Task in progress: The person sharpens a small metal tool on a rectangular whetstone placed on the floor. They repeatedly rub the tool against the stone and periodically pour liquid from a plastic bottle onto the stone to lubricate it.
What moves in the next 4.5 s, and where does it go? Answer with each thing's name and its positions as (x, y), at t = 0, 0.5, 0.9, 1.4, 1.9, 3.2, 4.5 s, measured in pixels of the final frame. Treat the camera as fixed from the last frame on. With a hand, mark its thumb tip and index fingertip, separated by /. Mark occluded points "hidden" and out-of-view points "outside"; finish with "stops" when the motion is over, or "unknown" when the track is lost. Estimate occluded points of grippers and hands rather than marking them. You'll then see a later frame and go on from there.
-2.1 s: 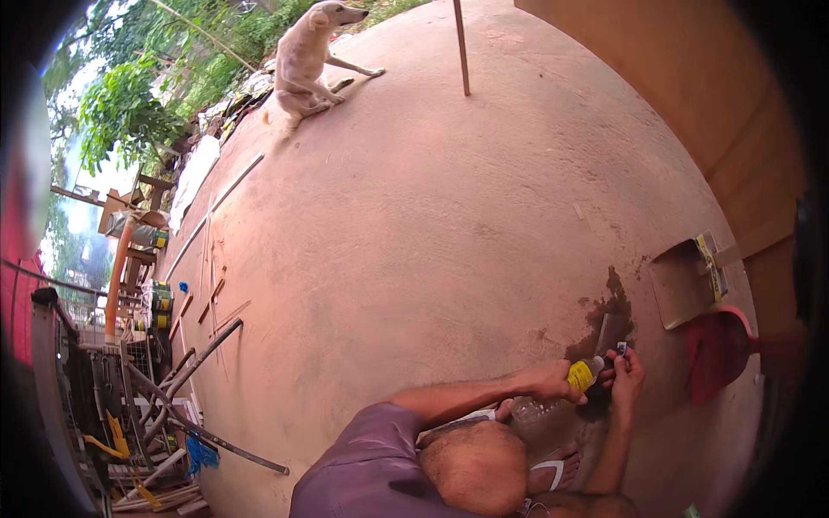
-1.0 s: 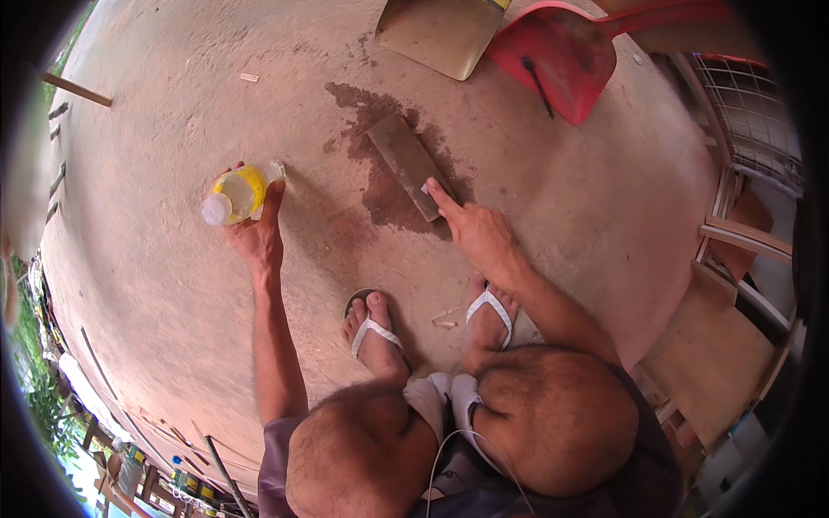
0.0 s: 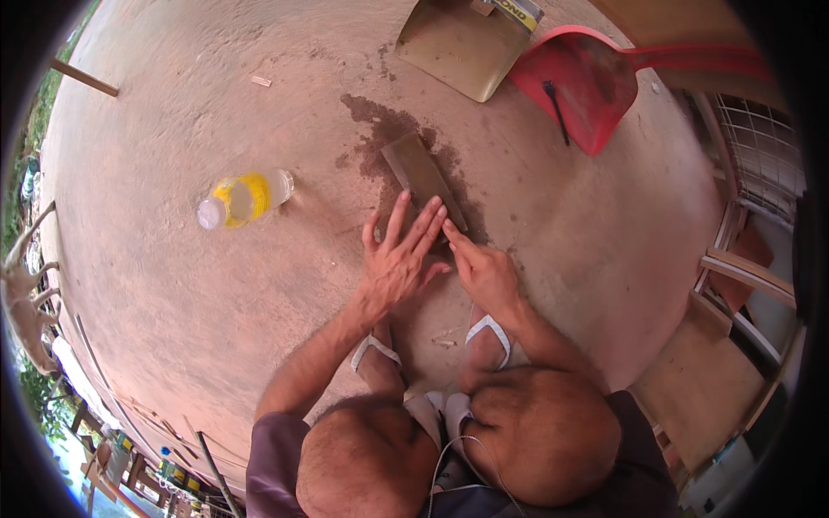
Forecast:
left hand: (447, 267)/(438, 208) (453, 266)/(426, 184) (470, 304)/(445, 222) (462, 280)/(439, 203) (459, 286)/(438, 200) (438, 277)/(424, 195) (414, 227)/(389, 139)
right hand: (452, 246)/(444, 218) (440, 226)/(434, 197) (459, 262)/(453, 231) (452, 249)/(446, 216) (447, 249)/(444, 215) (425, 256)/(433, 205) (383, 203)/(396, 147)

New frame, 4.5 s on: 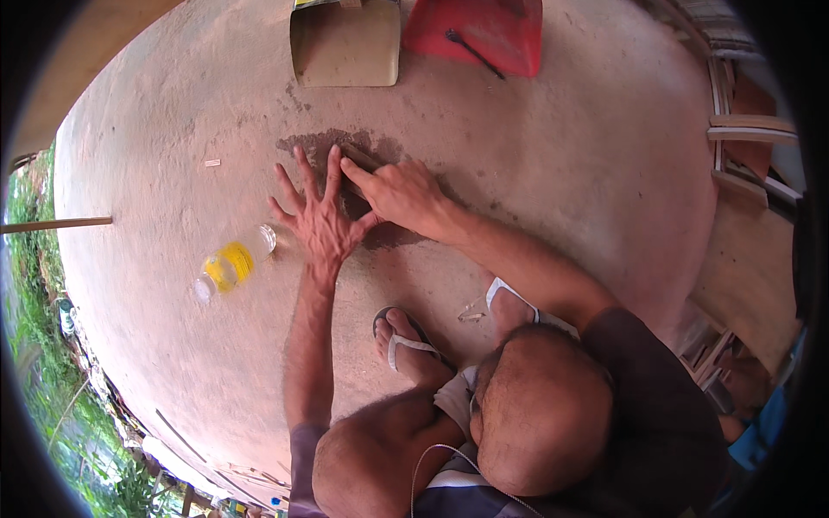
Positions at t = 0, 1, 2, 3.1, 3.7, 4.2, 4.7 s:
right hand: (365, 211)/(352, 159) (372, 197)/(355, 166) (378, 200)/(361, 169) (433, 251)/(416, 214) (435, 249)/(415, 216) (434, 246)/(416, 216) (421, 230)/(402, 200)

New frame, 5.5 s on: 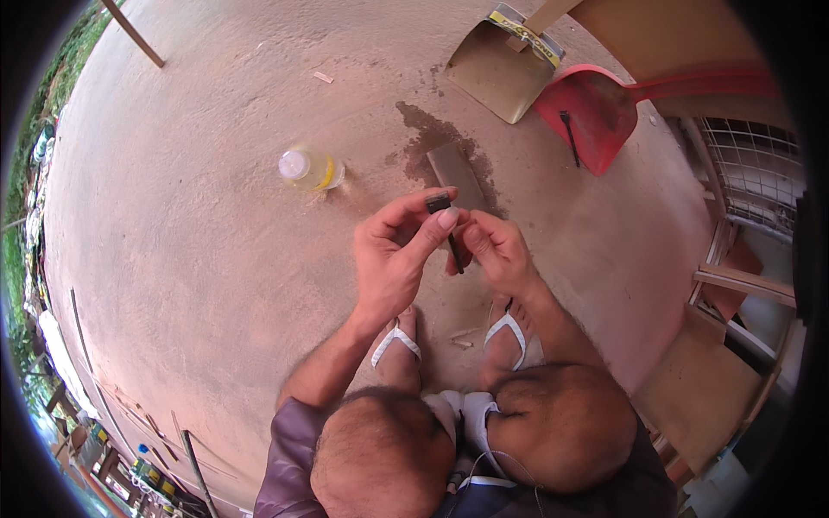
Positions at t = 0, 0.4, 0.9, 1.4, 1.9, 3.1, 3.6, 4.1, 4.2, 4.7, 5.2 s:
clear plastic bottle with yellow label: (312, 170) (312, 170) (341, 166) (526, 225) (519, 250) (526, 232) (540, 247) stops
small dark metal chisel blade: (448, 231) (404, 249) (350, 273) (408, 255) hidden (422, 209) (461, 223) (449, 229) (450, 232) stops
left hand: (448, 219)/(446, 195) (356, 287)/(348, 268) (356, 277)/(344, 254) (419, 242)/(417, 230) (476, 201)/(477, 208) (444, 168)/(441, 166) (465, 204)/(468, 188) (440, 192)/(457, 180) (442, 194)/(462, 181) (445, 193)/(463, 186) (442, 197)/(458, 187)
right hand: (465, 228)/(449, 227) (328, 215)/(324, 138) (337, 190)/(347, 136) (517, 252)/(538, 203) (519, 277)/(532, 235) (527, 257)/(537, 231) (536, 272)/(546, 237) (536, 281)/(545, 228) (535, 282)/(545, 229) (542, 281)/(551, 231) (542, 280)/(553, 231)

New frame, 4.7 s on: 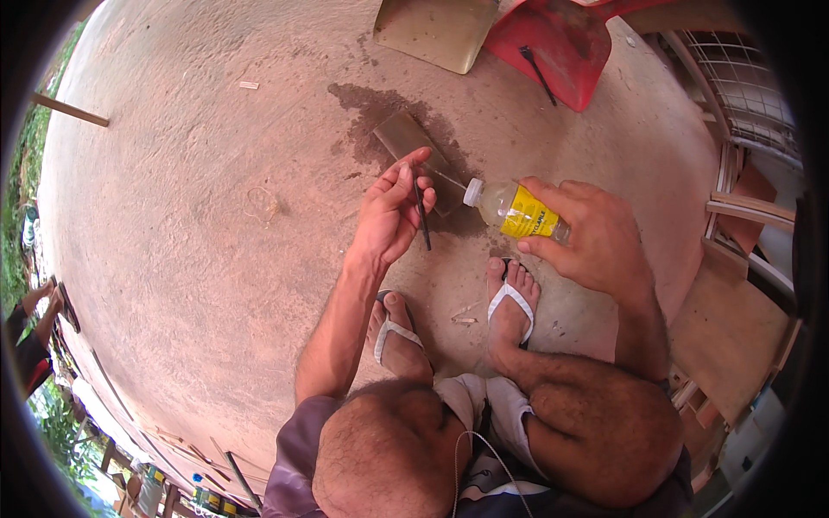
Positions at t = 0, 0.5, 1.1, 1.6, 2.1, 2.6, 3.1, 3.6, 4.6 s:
clear plastic bottle with yellow label: (521, 211) (524, 208) (548, 128) stops
small dark metal chisel blade: (421, 210) (419, 211) (425, 201) (450, 208) (476, 163) (428, 183) (442, 206) (441, 214) (446, 181)
left hand: (405, 165)/(425, 151) (403, 170)/(420, 153) (422, 183)/(418, 154) (446, 193)/(439, 169) (453, 212)/(461, 174) (420, 228)/(409, 184) (452, 257)/(431, 208) (456, 266)/(428, 217) (397, 219)/(380, 195)
right hand: (531, 248)/(532, 185) (533, 245)/(536, 184) (535, 146)/(561, 111) (465, 204)/(457, 200) (477, 166)/(469, 153) (450, 189)/(428, 175) (452, 204)/(456, 198) (445, 209)/(452, 206) (454, 189)/(447, 190)

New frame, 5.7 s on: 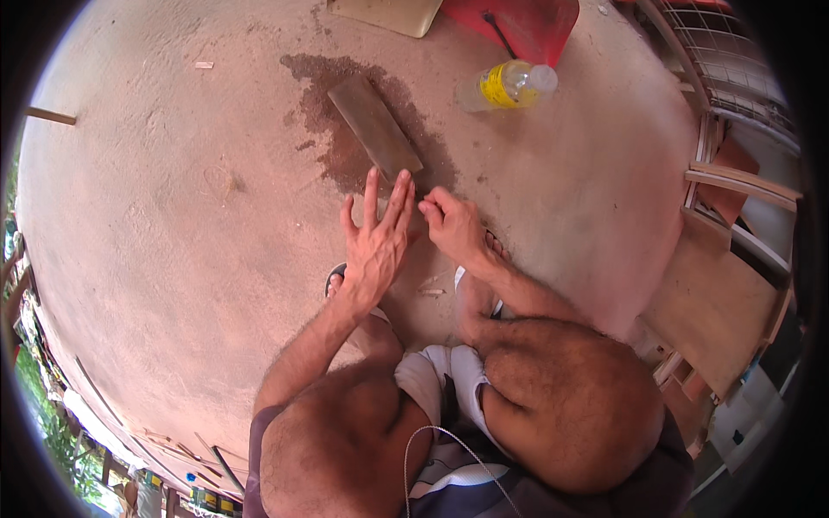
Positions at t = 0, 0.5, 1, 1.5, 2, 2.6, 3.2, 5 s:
small dark metal chisel blade: hidden (442, 192) (444, 166) (391, 143) (385, 155) (377, 145) (364, 173) (373, 209)
rectangular brown whetstone: (376, 129) (374, 132) (364, 118) (372, 147) (370, 145) (369, 139) (366, 139) (367, 132)
left hand: (411, 240)/(410, 190) (358, 163)/(382, 106) (376, 148)/(328, 127) (377, 218)/(316, 178) (369, 207)/(329, 179) (356, 203)/(323, 166) (349, 204)/(319, 166) (301, 171)/(342, 173)
right hand: (423, 202)/(429, 203) (443, 183)/(434, 192) (449, 172)/(445, 169) (414, 164)/(393, 147) (420, 171)/(388, 154) (409, 162)/(381, 145) (399, 187)/(367, 170) (387, 204)/(377, 204)

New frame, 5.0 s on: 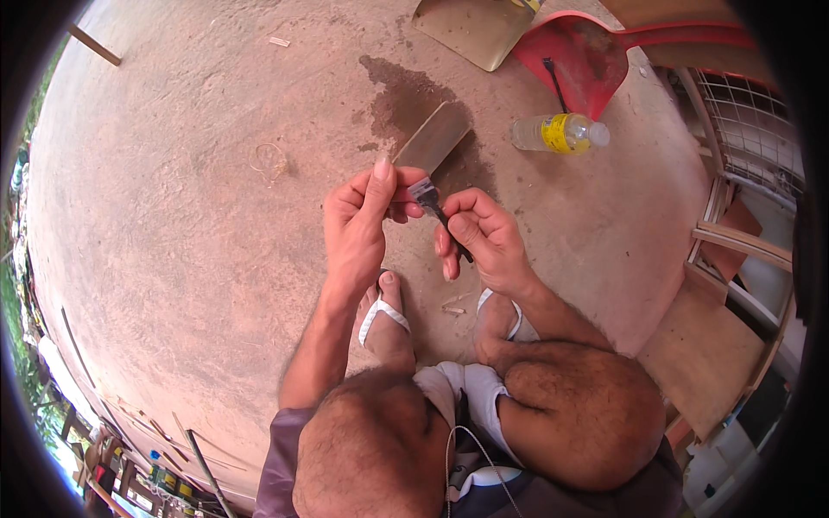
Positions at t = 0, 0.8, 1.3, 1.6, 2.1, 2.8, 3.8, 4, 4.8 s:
small dark metal chisel blade: (442, 218) (444, 218) (452, 227) (442, 208) (433, 179) (433, 174) (452, 204) (453, 211) (451, 193)
left hand: (387, 167)/(417, 178) (436, 210)/(420, 163) (427, 225)/(393, 146) (424, 198)/(396, 150) (433, 219)/(422, 168) (448, 232)/(424, 162) (454, 187)/(431, 138) (458, 195)/(433, 135) (443, 204)/(434, 184)
right hand: (453, 216)/(441, 215) (457, 221)/(445, 217) (458, 233)/(456, 222) (453, 216)/(444, 200) (446, 192)/(444, 186) (445, 181)/(448, 178) (452, 195)/(450, 201) (455, 196)/(451, 201) (452, 206)/(460, 194)

